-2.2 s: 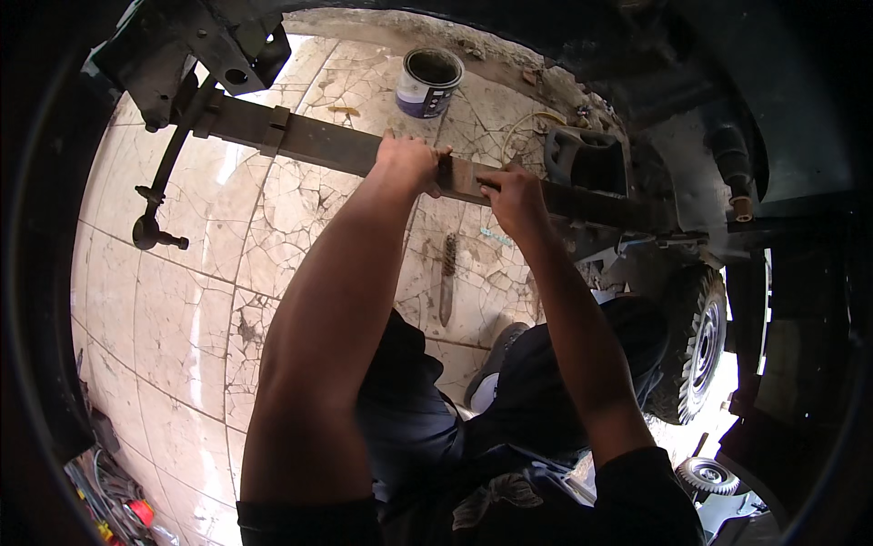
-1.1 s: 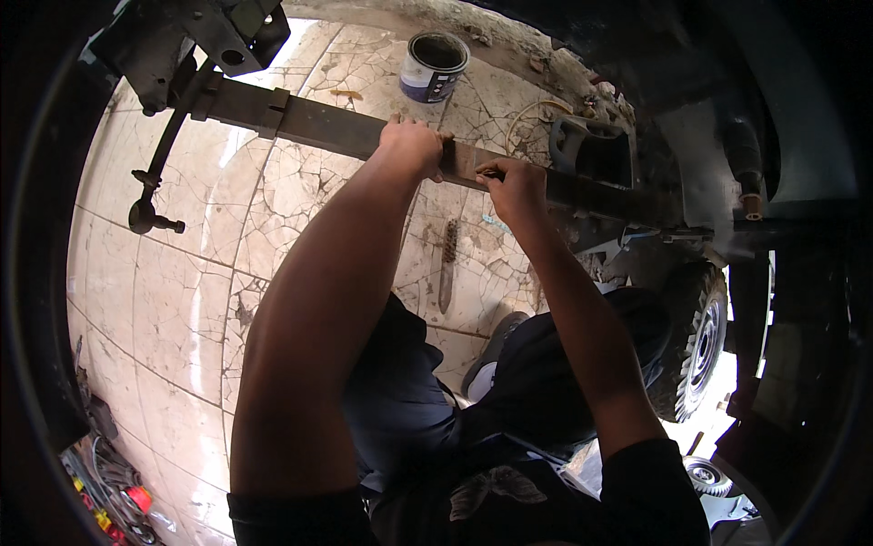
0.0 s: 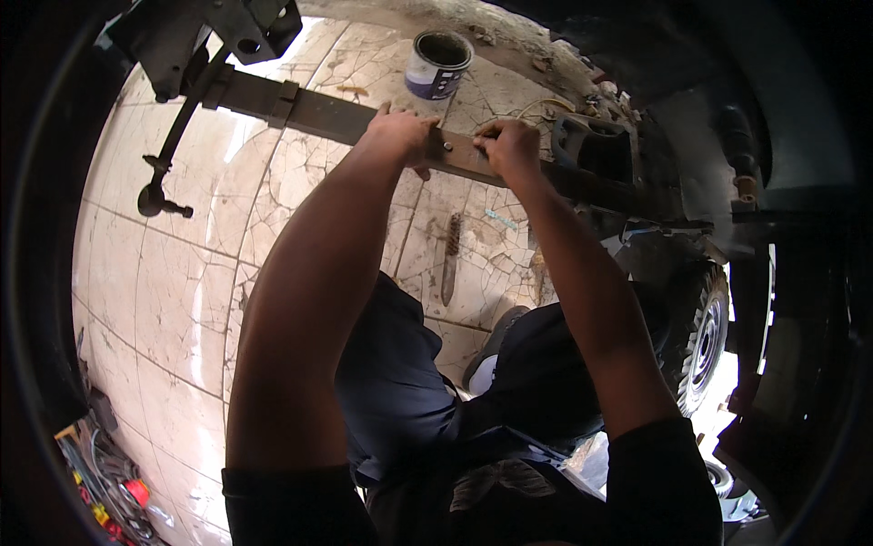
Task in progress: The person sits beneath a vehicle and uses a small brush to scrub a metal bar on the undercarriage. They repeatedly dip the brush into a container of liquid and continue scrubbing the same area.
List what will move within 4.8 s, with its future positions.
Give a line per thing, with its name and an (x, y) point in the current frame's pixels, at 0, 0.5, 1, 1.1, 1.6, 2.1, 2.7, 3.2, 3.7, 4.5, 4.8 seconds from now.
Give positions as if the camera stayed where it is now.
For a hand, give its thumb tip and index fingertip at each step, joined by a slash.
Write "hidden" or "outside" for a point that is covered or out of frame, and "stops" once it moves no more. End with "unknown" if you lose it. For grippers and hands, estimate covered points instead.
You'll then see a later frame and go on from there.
small dark scrubbing tool: (484, 141) (488, 150) (490, 150) (493, 160) (495, 170) (491, 165) (483, 148) (493, 139) (486, 148) (492, 147) (481, 162)
left hand: (421, 180)/(436, 119) (420, 171)/(424, 126) (420, 171)/(428, 125) (420, 170)/(428, 125) (419, 169)/(421, 127) (428, 183)/(428, 134) (431, 184)/(429, 127) (432, 179)/(431, 138) (428, 172)/(428, 134) (429, 173)/(422, 140) (421, 173)/(415, 135)
right hand: (473, 145)/(478, 142) (477, 150)/(483, 144) (474, 151)/(480, 145) (476, 166)/(482, 159) (480, 169)/(488, 164) (470, 165)/(479, 162) (466, 146)/(479, 144) (476, 136)/(488, 141) (468, 144)/(479, 148) (474, 144)/(485, 150) (465, 154)/(479, 156)

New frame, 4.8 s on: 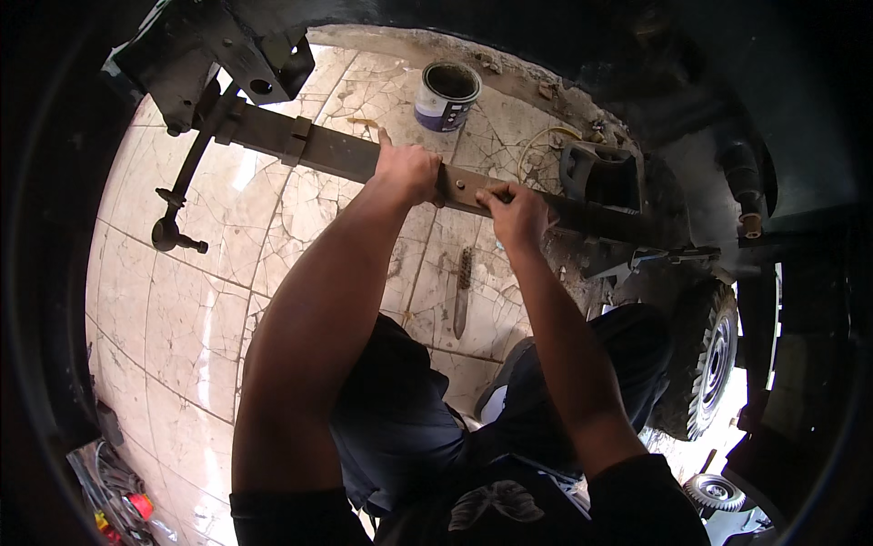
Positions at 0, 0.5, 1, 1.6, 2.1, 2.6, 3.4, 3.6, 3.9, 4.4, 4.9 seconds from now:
small dark scrubbing tool: (498, 197) (509, 184) (511, 179) (513, 200) (514, 195) (513, 194) (517, 179) (515, 206) (513, 198) (515, 210) (531, 192)
left hand: (439, 207)/(433, 169) (443, 201)/(443, 154) (444, 198)/(444, 156) (436, 182)/(438, 166) (442, 175)/(439, 168) (450, 178)/(453, 160) (452, 175)/(450, 169) (451, 173)/(448, 170) (452, 174)/(452, 176) (462, 175)/(457, 181) (466, 163)/(447, 175)
right hand: (483, 189)/(496, 190) (492, 180)/(504, 183) (498, 180)/(511, 181) (498, 195)/(511, 196) (499, 190)/(514, 189) (499, 192)/(511, 191) (504, 179)/(511, 175) (501, 198)/(507, 191) (500, 193)/(509, 188) (502, 201)/(510, 195) (511, 191)/(523, 187)

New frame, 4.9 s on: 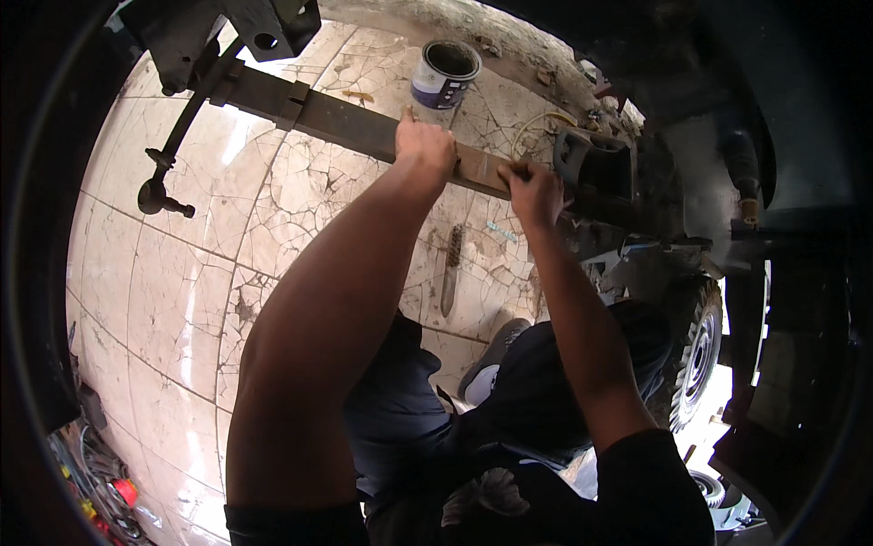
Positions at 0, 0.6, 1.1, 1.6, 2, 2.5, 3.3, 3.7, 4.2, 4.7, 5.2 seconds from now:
small dark scrubbing tool: (517, 171) (505, 167) (501, 181) (506, 157) (505, 153) (501, 146) (512, 157) (507, 171) (513, 174) (515, 183) (519, 189)
left hand: (452, 139)/(432, 151) (444, 141)/(427, 148) (436, 145)/(436, 141) (435, 145)/(448, 131) (433, 148)/(446, 134) (431, 149)/(441, 134) (429, 150)/(444, 133) (431, 146)/(438, 138) stops
right hand: (496, 168)/(508, 166) (490, 169)/(502, 169) (481, 170)/(495, 173) (487, 154)/(499, 159) (487, 155)/(496, 158) (483, 148)/(494, 153) (494, 157)/(504, 160) (492, 172)/(506, 170) (498, 171)/(511, 170) (500, 178)/(513, 178) (506, 179)/(518, 177)

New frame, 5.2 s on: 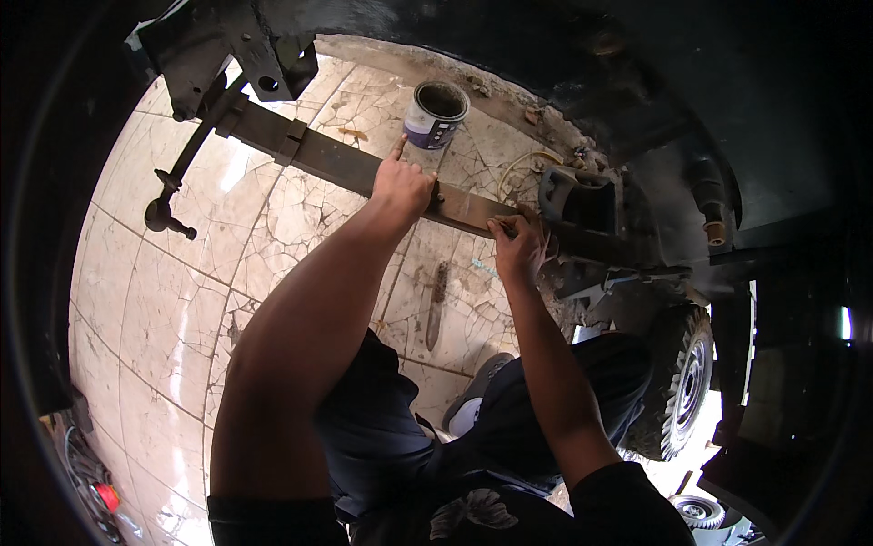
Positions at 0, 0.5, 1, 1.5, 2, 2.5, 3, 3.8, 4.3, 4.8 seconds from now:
small dark scrubbing tool: (506, 228) (505, 225) (500, 223) (488, 224) (486, 211) (483, 199) (478, 192) (480, 187) (473, 201) (479, 212)
left hand: (424, 181)/(430, 181) (431, 180)/(425, 186) (435, 177)/(424, 186) (424, 179)/(419, 188) (417, 182)/(414, 187) (417, 225)/(428, 158) (389, 227)/(407, 156) (383, 223)/(401, 160) (387, 229)/(407, 165) (392, 232)/(414, 163)
right hand: (494, 218)/(506, 217) (493, 215)/(505, 213) (489, 213)/(501, 214) (474, 219)/(488, 220) (470, 206)/(485, 207) (468, 196)/(479, 200) (462, 190)/(472, 192) (465, 185)/(475, 190) (458, 198)/(469, 203) (459, 202)/(471, 208)

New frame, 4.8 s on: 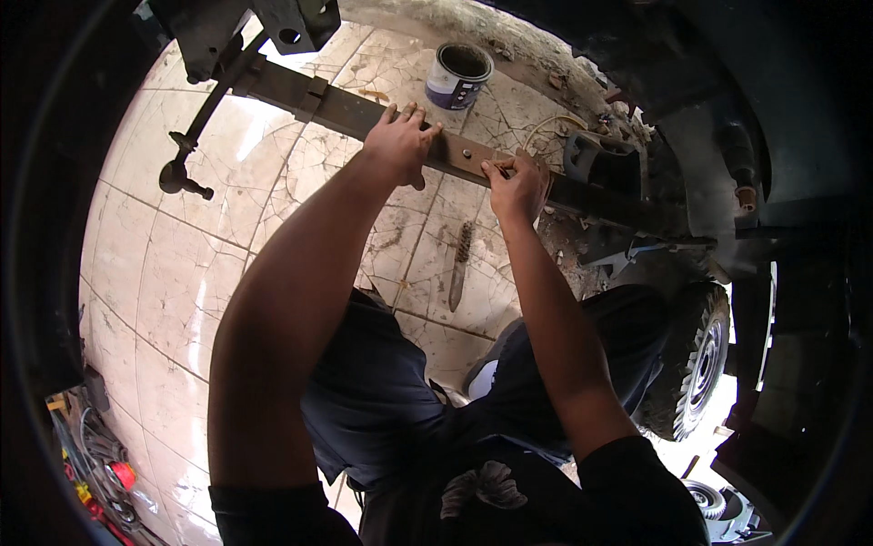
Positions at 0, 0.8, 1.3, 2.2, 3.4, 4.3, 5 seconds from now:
small dark scrubbing tool: (503, 171) (498, 172) (501, 165) (509, 150) (516, 242) (559, 292) hidden
left hand: (414, 189)/(437, 120) (405, 190)/(444, 119) (406, 184)/(443, 118) (414, 156)/(447, 123) (504, 177)/(518, 160) (541, 299)/(541, 287) (491, 164)/(501, 158)
right hand: (483, 160)/(494, 166) (482, 163)/(494, 166) (478, 157)/(489, 162) (488, 147)/(500, 150) (516, 246)/(515, 238) (563, 285)/(564, 263) (587, 224)/(593, 203)

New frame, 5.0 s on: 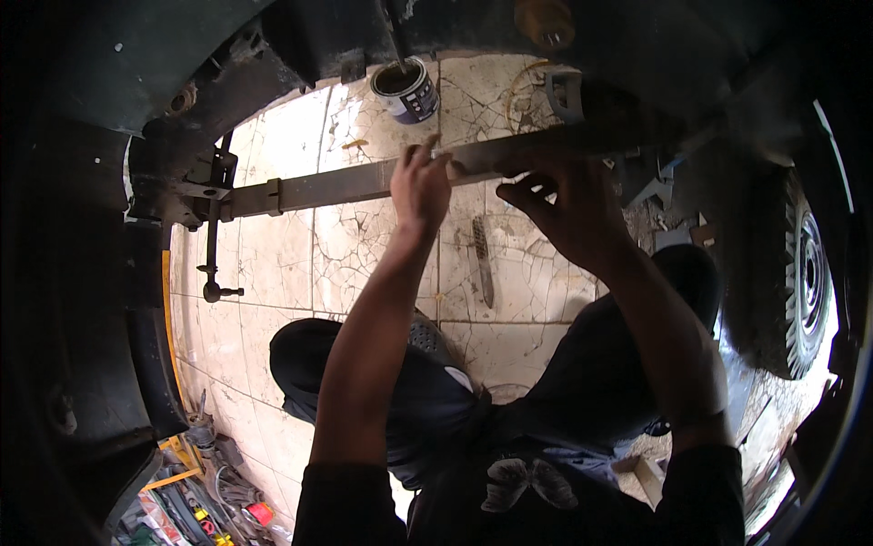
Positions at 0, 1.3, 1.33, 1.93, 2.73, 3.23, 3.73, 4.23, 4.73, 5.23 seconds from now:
left hand: (441, 166)/(450, 155) (468, 174)/(443, 142) (468, 174)/(442, 142) (475, 187)/(456, 153) (493, 190)/(469, 150) (501, 207)/(481, 166) (508, 193)/(482, 153) (483, 199)/(464, 161) (474, 206)/(451, 168) (472, 212)/(441, 166)
right hand: (501, 192)/(501, 165) (544, 217)/(550, 179) (541, 219)/(547, 181) (552, 214)/(558, 181) (549, 169)/(559, 127) (535, 124)/(545, 115) (537, 124)/(544, 116) (534, 124)/(543, 113) (537, 122)/(549, 109) (531, 127)/(541, 100)

